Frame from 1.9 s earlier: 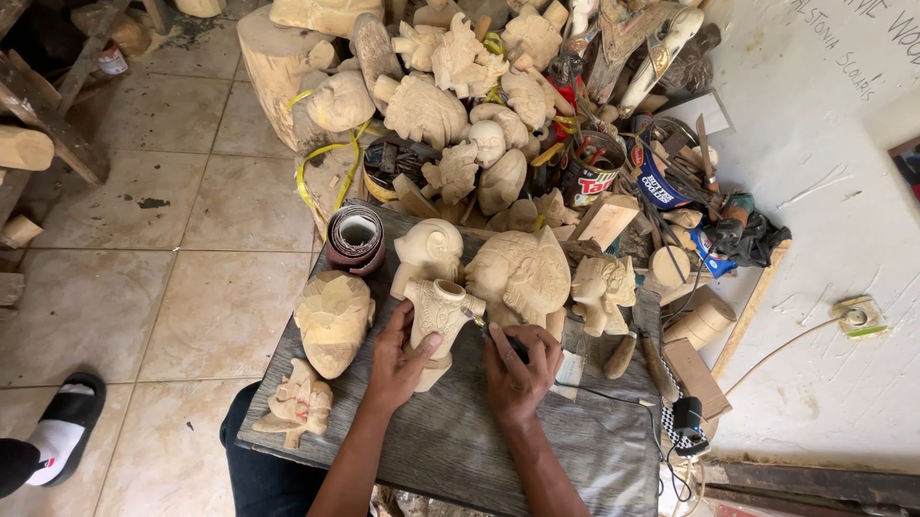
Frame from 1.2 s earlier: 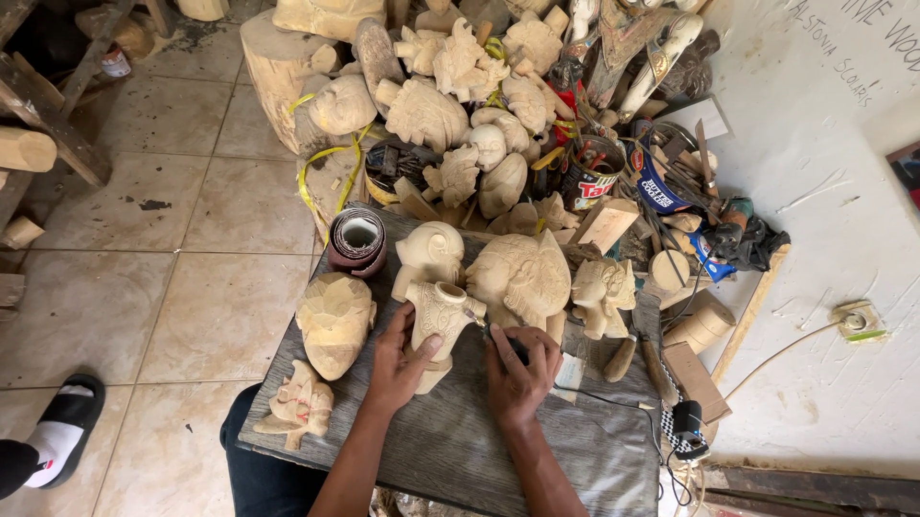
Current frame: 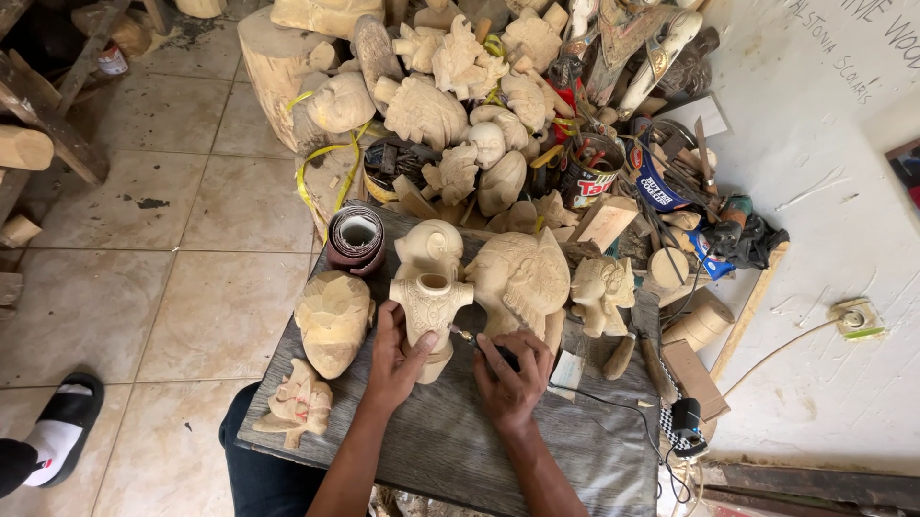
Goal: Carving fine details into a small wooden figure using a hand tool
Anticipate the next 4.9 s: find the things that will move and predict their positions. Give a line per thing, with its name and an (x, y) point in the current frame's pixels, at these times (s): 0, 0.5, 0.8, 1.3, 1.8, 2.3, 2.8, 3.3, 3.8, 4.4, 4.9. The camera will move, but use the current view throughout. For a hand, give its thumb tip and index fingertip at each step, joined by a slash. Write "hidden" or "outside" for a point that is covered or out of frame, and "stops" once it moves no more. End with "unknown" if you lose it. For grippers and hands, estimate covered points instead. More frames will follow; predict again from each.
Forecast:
left hand: (433, 336)/(412, 295) (437, 340)/(407, 300) (436, 340)/(405, 299) (435, 339)/(404, 298) (437, 338)/(413, 299) (434, 334)/(416, 294) (434, 334)/(417, 295) (439, 339)/(422, 296) (443, 339)/(422, 293) (450, 345)/(423, 296) (448, 344)/(423, 297)
right hand: (480, 343)/(482, 338) (478, 343)/(481, 338) (479, 341)/(482, 337) (480, 341)/(484, 334) (485, 336)/(488, 330) (485, 336)/(487, 331) (486, 338)/(489, 333) (496, 331)/(494, 320) (489, 340)/(488, 333) stops

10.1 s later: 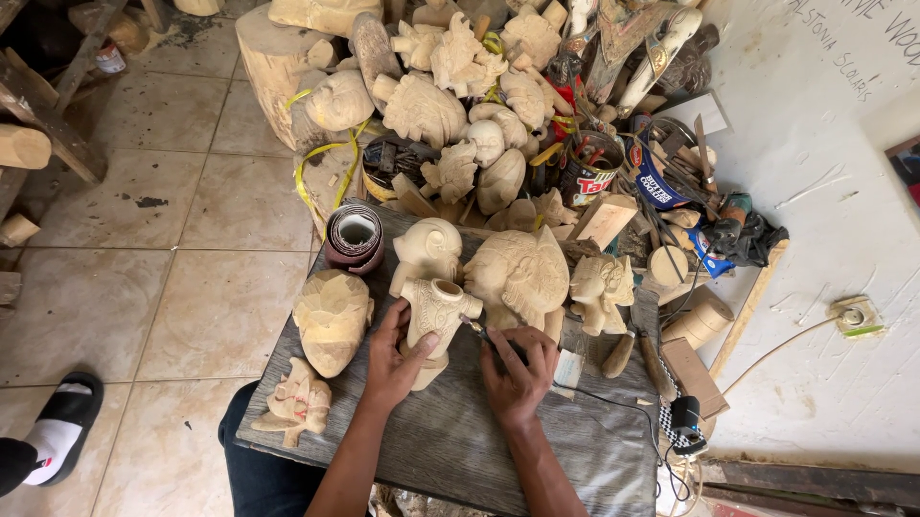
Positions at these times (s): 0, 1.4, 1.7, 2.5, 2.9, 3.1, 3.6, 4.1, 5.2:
left hand: (437, 337)/(416, 295) (433, 334)/(421, 294) (433, 333)/(421, 293) (437, 334)/(424, 294) (441, 339)/(422, 296) (442, 340)/(422, 297) (444, 342)/(421, 295) (438, 346)/(411, 293) (453, 350)/(415, 313)

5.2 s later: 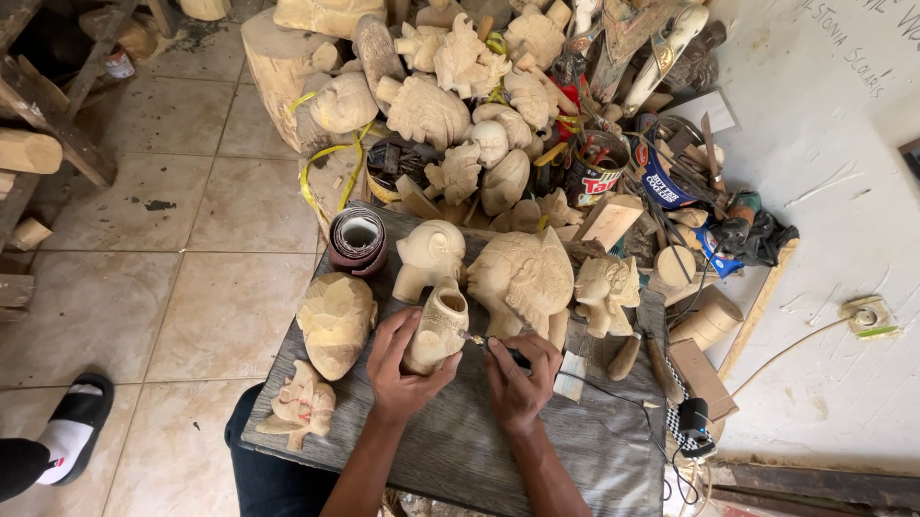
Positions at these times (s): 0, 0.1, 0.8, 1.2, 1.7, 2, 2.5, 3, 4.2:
left hand: (457, 353)/(418, 317) (457, 353)/(417, 315) (457, 359)/(422, 312) (456, 356)/(426, 309) (449, 350)/(429, 307) (450, 352)/(429, 307) (456, 360)/(436, 307) (450, 354)/(428, 303) (454, 349)/(422, 296)
right hand: (491, 344)/(493, 340) (490, 342)/(493, 338) (496, 341)/(493, 337) (495, 333)/(497, 327) (501, 336)/(496, 327) (496, 333)/(491, 325) (502, 332)/(495, 320) (495, 331)/(490, 320) (484, 339)/(484, 331)

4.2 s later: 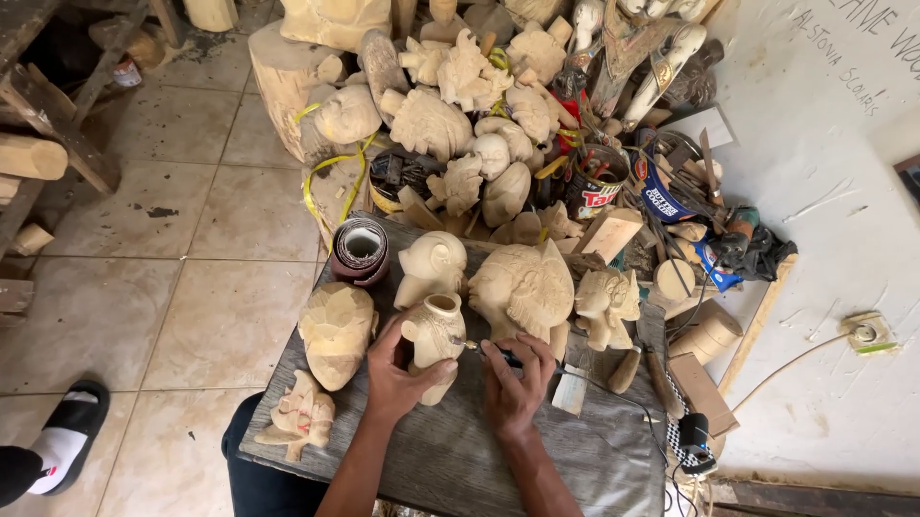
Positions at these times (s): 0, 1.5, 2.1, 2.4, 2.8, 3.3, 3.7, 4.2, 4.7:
left hand: (455, 360)/(424, 307) (454, 355)/(439, 314) (452, 356)/(438, 315) (454, 356)/(441, 316) stops

